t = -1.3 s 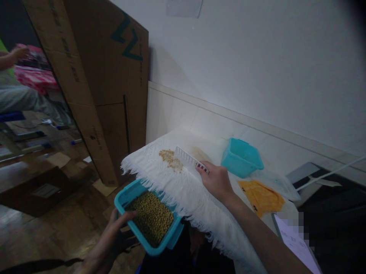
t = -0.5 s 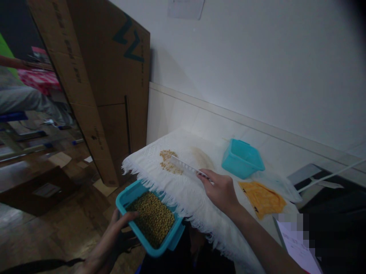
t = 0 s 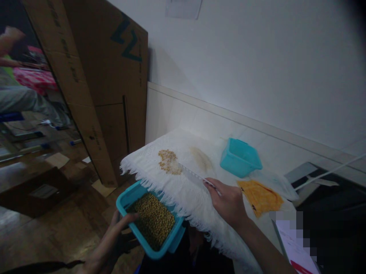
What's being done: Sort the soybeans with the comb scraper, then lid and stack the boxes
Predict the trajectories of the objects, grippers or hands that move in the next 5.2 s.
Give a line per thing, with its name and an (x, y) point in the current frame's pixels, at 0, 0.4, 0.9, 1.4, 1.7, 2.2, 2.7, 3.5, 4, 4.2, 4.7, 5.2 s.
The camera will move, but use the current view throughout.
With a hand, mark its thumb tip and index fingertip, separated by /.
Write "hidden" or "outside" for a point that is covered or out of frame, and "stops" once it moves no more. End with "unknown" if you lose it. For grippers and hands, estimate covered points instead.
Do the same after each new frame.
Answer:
white comb scraper: (198, 180) (202, 187) (206, 200) (206, 203) (203, 197) (207, 197) (209, 203) (199, 196) (202, 204) (201, 204) (195, 205) (199, 187)
right hand: (209, 181)/(202, 181) (214, 190)/(206, 190) (218, 203)/(208, 202) (219, 205)/(207, 205) (215, 199)/(205, 200) (220, 198)/(211, 200) (223, 205)/(213, 207) (212, 196)/(204, 200) (217, 205)/(207, 208) (216, 205)/(206, 208) (210, 206)/(200, 208) (212, 191)/(204, 192)

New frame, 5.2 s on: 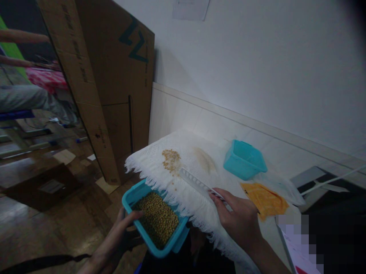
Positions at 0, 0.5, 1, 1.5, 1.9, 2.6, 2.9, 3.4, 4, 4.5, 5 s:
white comb scraper: (202, 187) (200, 186) (197, 184) (191, 181) (189, 182) (182, 190) (178, 196) (198, 199) (202, 178) (216, 172) (197, 175)
right hand: (216, 192)/(208, 192) (214, 189)/(207, 190) (209, 187)/(201, 188) (204, 184)/(196, 186) (202, 186)/(194, 187) (196, 192)/(187, 193) (194, 198)/(185, 199) (205, 196)/(204, 201) (209, 176)/(209, 180) (223, 171)/(224, 175) (203, 173)/(203, 178)

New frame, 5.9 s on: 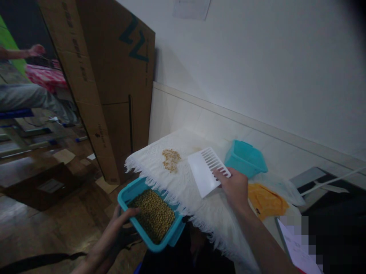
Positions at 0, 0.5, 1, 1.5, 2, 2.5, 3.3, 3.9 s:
white comb scraper: (208, 170) (195, 160) (192, 158) (211, 160) (201, 157) (208, 159) (183, 153) (183, 160)
right hand: (215, 170)/(215, 172) (197, 159)/(199, 156) (196, 159)/(197, 156) (215, 160)/(216, 159) (205, 156)/(208, 157) (212, 157)/(216, 158) (192, 157)/(186, 155) (190, 159)/(190, 159)

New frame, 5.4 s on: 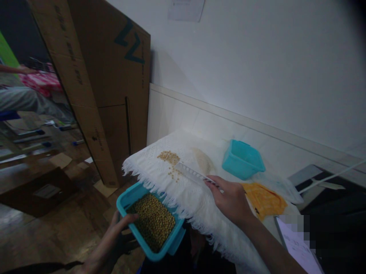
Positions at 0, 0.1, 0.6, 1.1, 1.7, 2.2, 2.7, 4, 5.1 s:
white comb scraper: (197, 177) (196, 179) (195, 184) (198, 190) (192, 191) (186, 199) (187, 173) (182, 187) (200, 179)
right hand: (210, 181)/(201, 180) (209, 184)/(200, 183) (207, 186)/(198, 186) (211, 193)/(201, 193) (205, 194)/(196, 193) (197, 201)/(185, 201) (199, 178)/(191, 177) (193, 190)/(185, 189) (211, 181)/(204, 180)

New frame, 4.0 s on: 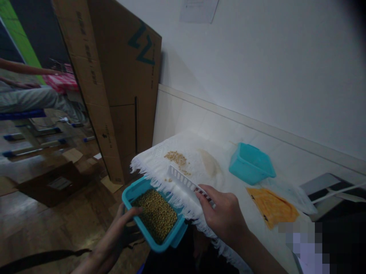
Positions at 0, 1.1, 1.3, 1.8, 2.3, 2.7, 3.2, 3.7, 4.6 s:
white comb scraper: (189, 187) (207, 180) (206, 181) (208, 183) (206, 190) (205, 190) (215, 193) (211, 199) (205, 196)
right hand: (201, 191)/(192, 189) (219, 183)/(211, 182) (217, 184)/(209, 184) (219, 189)/(212, 187) (216, 195)/(210, 193) (216, 195)/(210, 192) (227, 195)/(219, 195) (223, 201)/(215, 199) (216, 197)/(209, 195)

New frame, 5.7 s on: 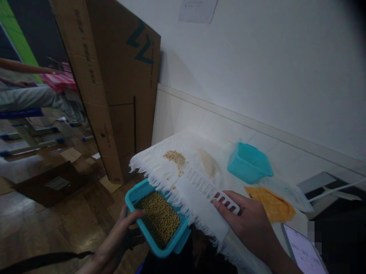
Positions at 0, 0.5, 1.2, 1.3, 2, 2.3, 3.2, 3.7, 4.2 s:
white comb scraper: (206, 201) (207, 199) (210, 195) (214, 197) (211, 200) (208, 201) (201, 196) (191, 189) (204, 191)
right hand: (214, 200)/(212, 207) (216, 197)/(212, 202) (220, 196)/(214, 200) (224, 197)/(218, 200) (221, 198)/(215, 202) (216, 199)/(211, 203) (209, 198)/(202, 198) (198, 193)/(190, 195) (210, 187)/(207, 190)

